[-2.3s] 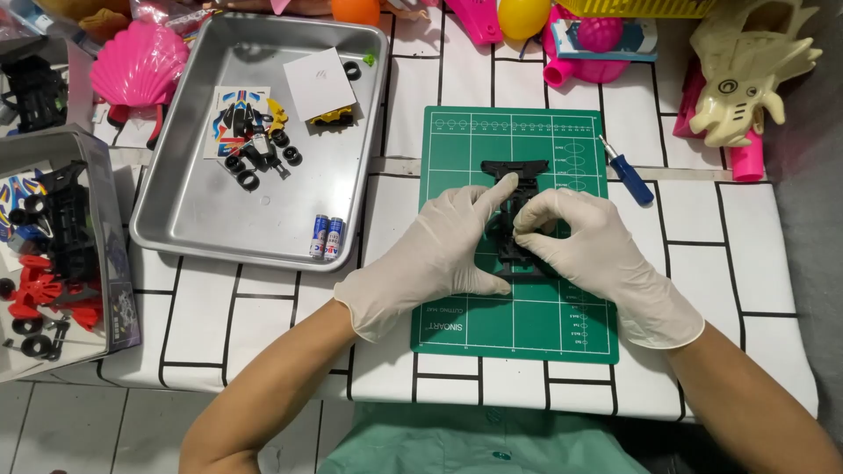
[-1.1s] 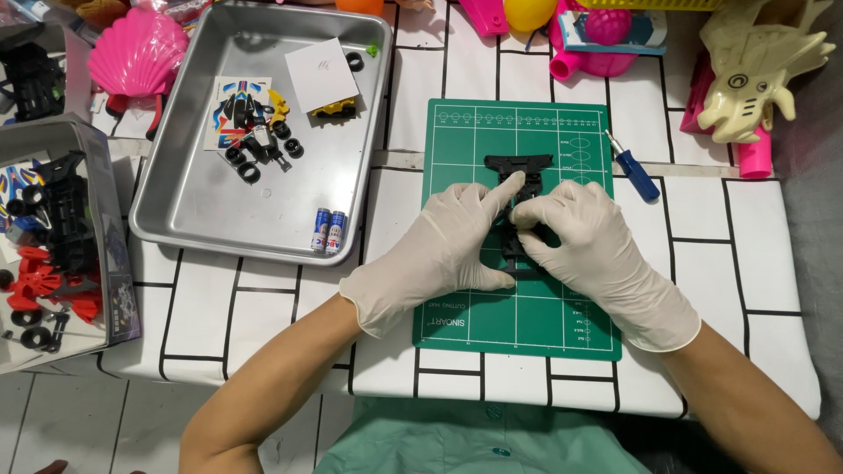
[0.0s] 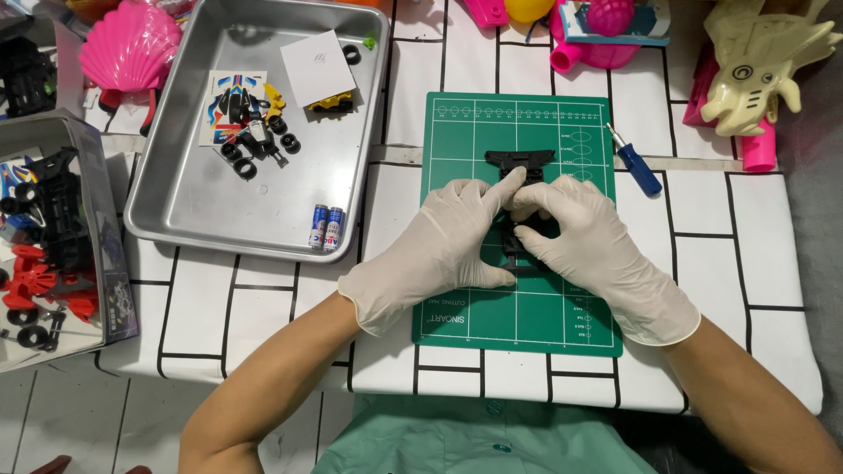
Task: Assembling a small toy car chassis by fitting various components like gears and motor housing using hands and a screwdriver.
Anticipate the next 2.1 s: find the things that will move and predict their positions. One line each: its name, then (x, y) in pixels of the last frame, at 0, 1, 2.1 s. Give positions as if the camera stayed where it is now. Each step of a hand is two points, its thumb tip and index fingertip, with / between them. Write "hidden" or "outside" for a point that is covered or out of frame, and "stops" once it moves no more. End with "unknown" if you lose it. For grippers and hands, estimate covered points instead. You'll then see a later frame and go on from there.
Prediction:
left hand: (508, 282)/(515, 162) (507, 283)/(514, 163) (526, 275)/(497, 149)
right hand: (519, 232)/(507, 201) (523, 227)/(512, 198) (568, 176)/(558, 155)

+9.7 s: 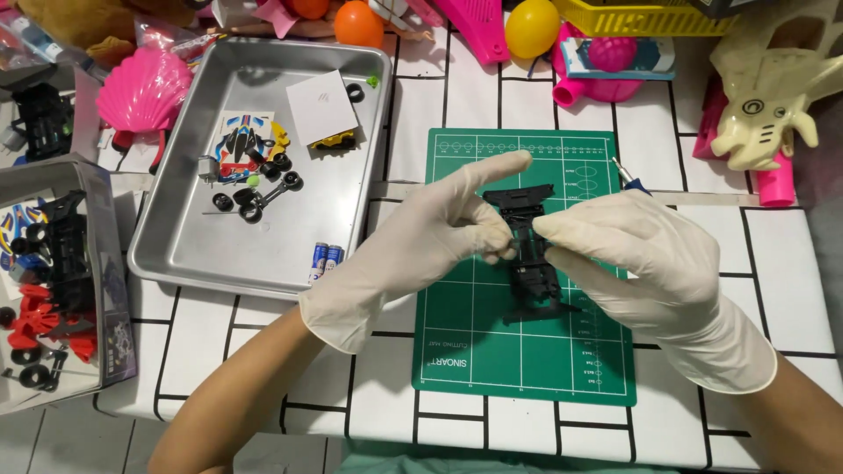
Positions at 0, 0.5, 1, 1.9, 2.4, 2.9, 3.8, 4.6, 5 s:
left hand: (505, 238)/(525, 158) (529, 245)/(547, 179) (503, 223)/(503, 185) (513, 231)/(506, 175) (511, 229)/(508, 171) (512, 229)/(510, 173) (514, 230)/(508, 175) (514, 221)/(508, 174) (514, 217)/(509, 170)
right hand: (547, 232)/(550, 223) (545, 225)/(543, 214) (540, 203)/(527, 176) (543, 196)/(521, 188) (543, 194)/(521, 191) (539, 195)/(520, 194) (535, 224)/(529, 198) (536, 204)/(527, 197) (539, 211)/(531, 197)

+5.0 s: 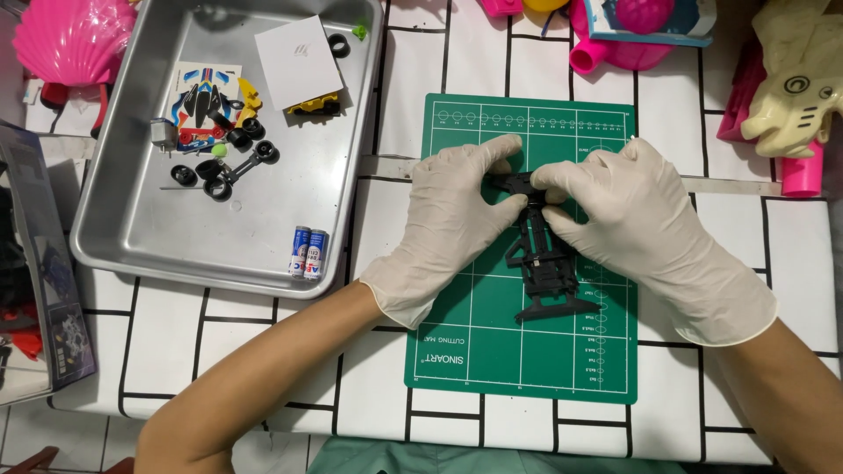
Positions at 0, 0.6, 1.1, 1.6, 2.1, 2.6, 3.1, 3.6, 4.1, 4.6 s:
white card with yellow toy car body: (299, 67) (299, 67) (299, 67) (299, 67) (299, 67) (299, 67) (299, 67) (304, 64) (256, 22) (329, 61)
left hand: (522, 201)/(521, 146) (527, 199)/(525, 140) (527, 197)/(525, 142) (528, 181)/(522, 135) (523, 171)/(518, 163) outside/(240, 1) (125, 18)/(155, 40) (320, 128)/(293, 96) (237, 44)/(240, 12) (309, 113)/(313, 74)
right hand: (551, 193)/(544, 178) (570, 209)/(548, 163) (557, 208)/(543, 164) (573, 196)/(555, 160) (603, 179)/(601, 140) (658, 186)/(654, 157) (712, 168)/(707, 140) (705, 166)/(704, 138) (703, 166)/(703, 138) (696, 169)/(691, 144)

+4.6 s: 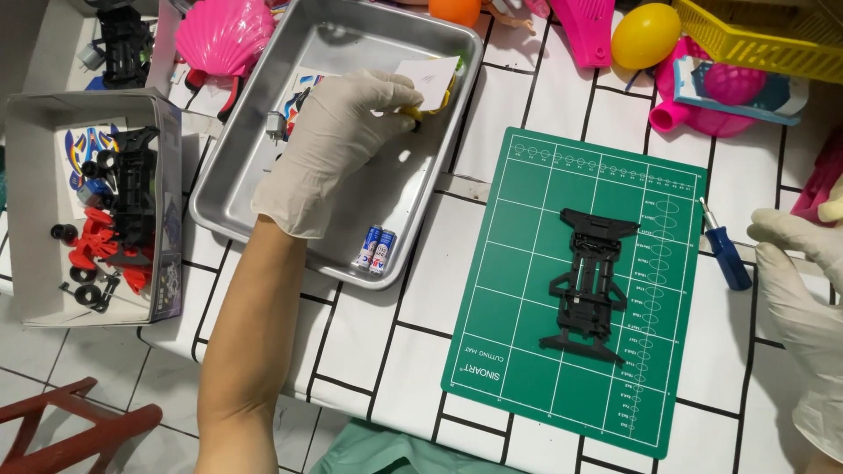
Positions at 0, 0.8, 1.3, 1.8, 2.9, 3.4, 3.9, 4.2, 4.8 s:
white card with yellow toy car body: (428, 86) (418, 103) stops
thin metal shaft: hidden hidden hidden hidden (537, 264) (594, 328) (640, 288) hidden hidden
left hand: (407, 129)/(418, 97) (326, 170)/(310, 152) (313, 147)/(313, 132) (284, 143)/(293, 129) (526, 256)/(554, 238) (586, 310)/(618, 288) (602, 255)/(624, 221) (584, 257)/(607, 210) (565, 265)/(601, 212)

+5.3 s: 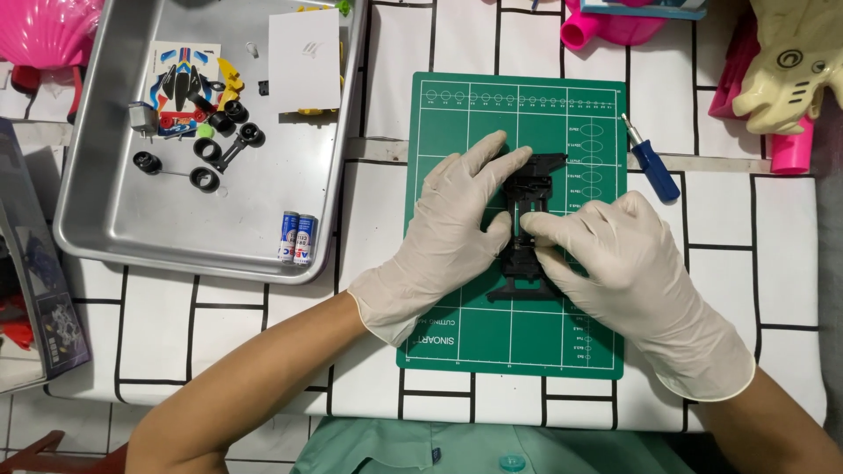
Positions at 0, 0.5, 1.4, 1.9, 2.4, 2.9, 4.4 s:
right hand: (543, 228)/(534, 225) (541, 226)/(517, 217) (553, 223)/(530, 198) (550, 229)/(524, 203) (543, 255)/(501, 223) (560, 249)/(532, 196) (550, 289)/(523, 210)

